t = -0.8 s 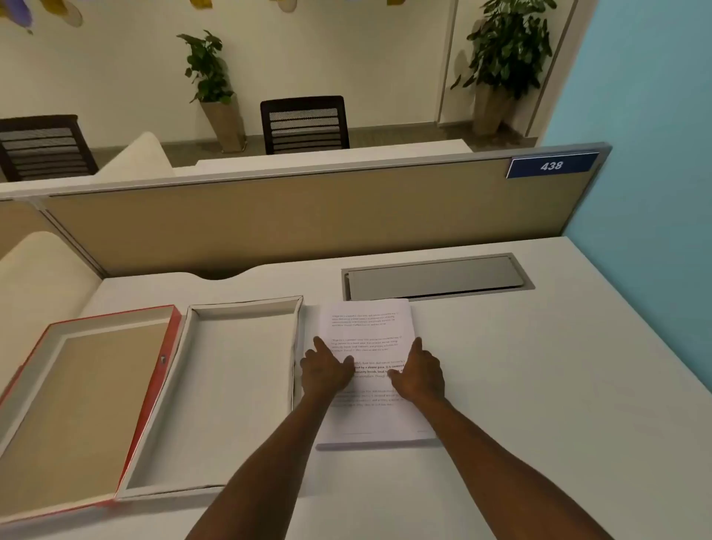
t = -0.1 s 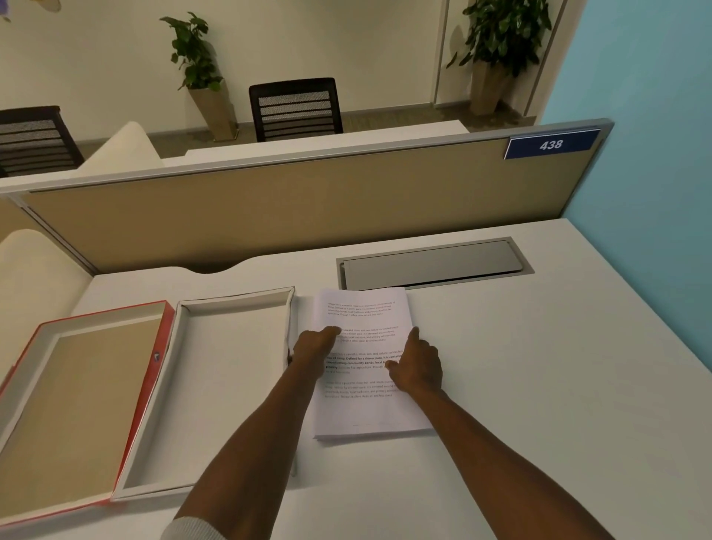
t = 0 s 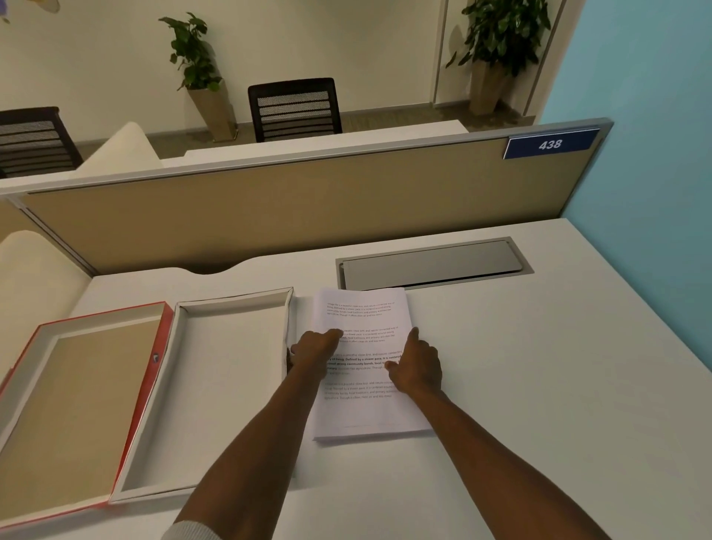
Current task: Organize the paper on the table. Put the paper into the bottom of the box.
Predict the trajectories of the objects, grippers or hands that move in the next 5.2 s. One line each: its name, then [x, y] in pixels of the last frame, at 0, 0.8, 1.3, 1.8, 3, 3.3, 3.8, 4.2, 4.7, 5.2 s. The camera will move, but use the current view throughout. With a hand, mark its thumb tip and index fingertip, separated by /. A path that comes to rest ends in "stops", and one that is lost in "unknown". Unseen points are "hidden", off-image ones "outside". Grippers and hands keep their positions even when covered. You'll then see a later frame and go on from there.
stack of printed white paper: [366, 362] [372, 355] [384, 336] [392, 345] [270, 393] [158, 405] [128, 398] [129, 398] [130, 405] [127, 410]
left hand: [342, 330]/[323, 340] [346, 324]/[343, 323] [350, 314]/[346, 303] [356, 330]/[336, 304] [265, 340]/[250, 318] [190, 358]/[188, 341] [178, 374]/[179, 358] [180, 380]/[180, 366] [197, 389]/[174, 356] [196, 386]/[186, 362]
right hand: [384, 363]/[416, 329] [389, 350]/[426, 333] [425, 303]/[420, 302] [423, 327]/[434, 309] [358, 339]/[367, 323] [276, 346]/[288, 335] [249, 356]/[265, 361] [246, 369]/[265, 360] [241, 400]/[267, 344] [232, 414]/[242, 383]

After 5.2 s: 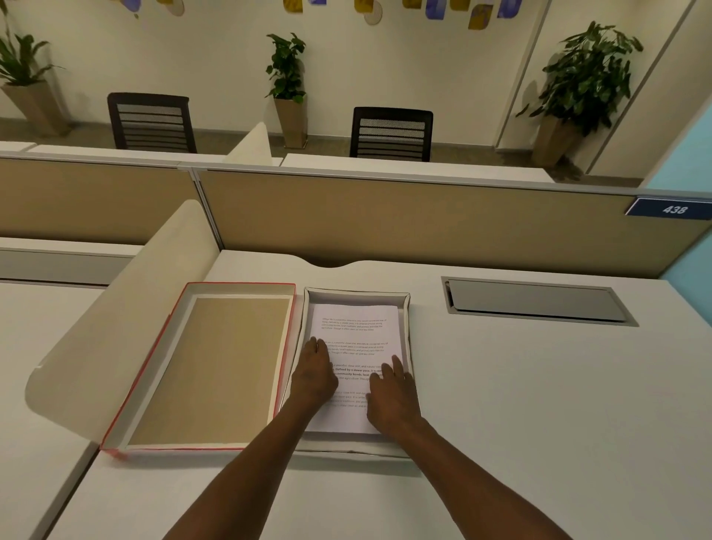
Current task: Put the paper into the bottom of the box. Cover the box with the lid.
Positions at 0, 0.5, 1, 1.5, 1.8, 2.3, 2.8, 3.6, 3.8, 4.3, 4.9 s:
stack of printed white paper: [354, 366] [325, 386] [325, 386] [325, 386] [325, 386] [325, 386] hidden hidden hidden hidden hidden
red-edged box lid: [211, 363] [211, 363] [222, 363] [227, 356] [225, 345] [306, 342] [333, 352] [359, 363] stops
left hand: [332, 365]/[321, 341] [244, 394]/[232, 373] [175, 388]/[143, 367] [141, 366]/[143, 348] [169, 338]/[169, 307] [342, 348]/[315, 297] [271, 368]/[255, 374] [299, 396]/[288, 378] [296, 396]/[287, 377] [297, 395]/[285, 375] [327, 360]/[310, 334]
right hand: [368, 396]/[374, 370] [282, 418]/[287, 385] [270, 447]/[265, 417] [263, 447]/[263, 410] [263, 372]/[269, 355] [319, 303]/[316, 305] [379, 324]/[384, 330] [411, 382]/[414, 375] [413, 383]/[413, 376] [411, 387]/[415, 380] [385, 355]/[402, 339]

